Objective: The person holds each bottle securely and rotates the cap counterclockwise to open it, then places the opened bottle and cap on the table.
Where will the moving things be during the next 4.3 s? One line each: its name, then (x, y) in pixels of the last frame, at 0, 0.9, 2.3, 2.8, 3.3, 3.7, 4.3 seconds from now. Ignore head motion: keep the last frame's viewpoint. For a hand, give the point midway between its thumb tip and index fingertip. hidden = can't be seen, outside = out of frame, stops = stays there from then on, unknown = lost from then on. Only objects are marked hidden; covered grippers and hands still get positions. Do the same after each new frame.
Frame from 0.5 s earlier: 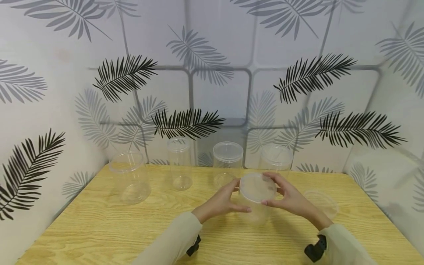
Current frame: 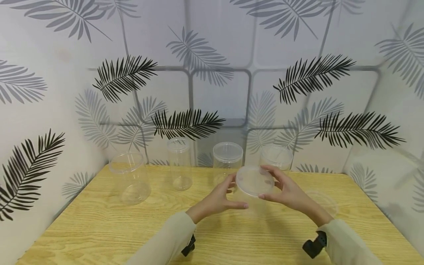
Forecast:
short wide clear plastic jar: (252, 199) (241, 192) (236, 196) (234, 195) (231, 191) stops
round translucent plastic lid: (255, 181) (243, 173) (239, 176) (236, 176) (232, 172) (231, 172) (232, 175)
left hand: (243, 182) (237, 178) (233, 182) (230, 181) (227, 178) stops
right hand: (257, 176) (247, 169) (243, 170) stops

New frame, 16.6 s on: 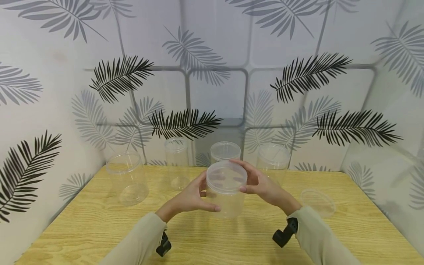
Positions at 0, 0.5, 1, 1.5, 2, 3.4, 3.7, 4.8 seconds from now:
round translucent plastic lid: (227, 177) (226, 176) (224, 174) (224, 175) (223, 174) (222, 173) (223, 174) (238, 166)
right hand: (233, 170) (235, 168) (232, 170) (233, 168) (232, 170) (231, 170) (229, 171) (243, 162)

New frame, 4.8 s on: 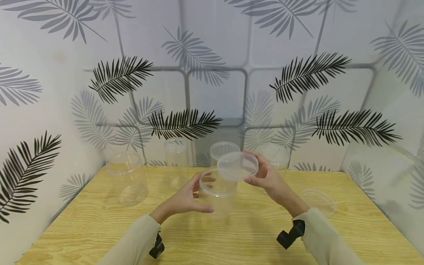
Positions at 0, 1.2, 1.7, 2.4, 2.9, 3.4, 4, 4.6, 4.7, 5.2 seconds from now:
short wide clear plastic jar: (218, 194) (203, 191) stops
round translucent plastic lid: (238, 166) (271, 186) (283, 198) (291, 208) (295, 213) (297, 215) stops
left hand: (214, 185) (200, 183) (201, 186) (200, 186) (199, 186) (199, 186) (196, 183) (190, 178) (189, 176) (181, 166)
right hand: (242, 162) (270, 176) (276, 185) (279, 197) (280, 205) (282, 207) (274, 195) (258, 178) (255, 174) (238, 160)

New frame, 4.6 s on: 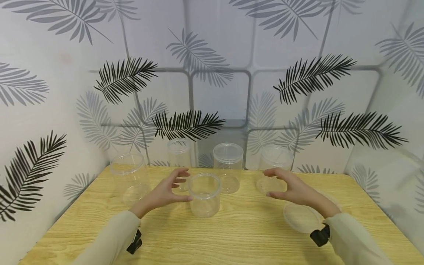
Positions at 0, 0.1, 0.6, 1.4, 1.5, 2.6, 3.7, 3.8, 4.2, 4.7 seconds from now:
left hand: (193, 179) (192, 177) (184, 167) (174, 160) (174, 161) (179, 159) (181, 158) (180, 157) stops
right hand: (261, 179) (258, 176) (241, 161) (213, 148) (211, 148) (191, 145) (190, 145) (190, 143) (193, 139) (191, 137)

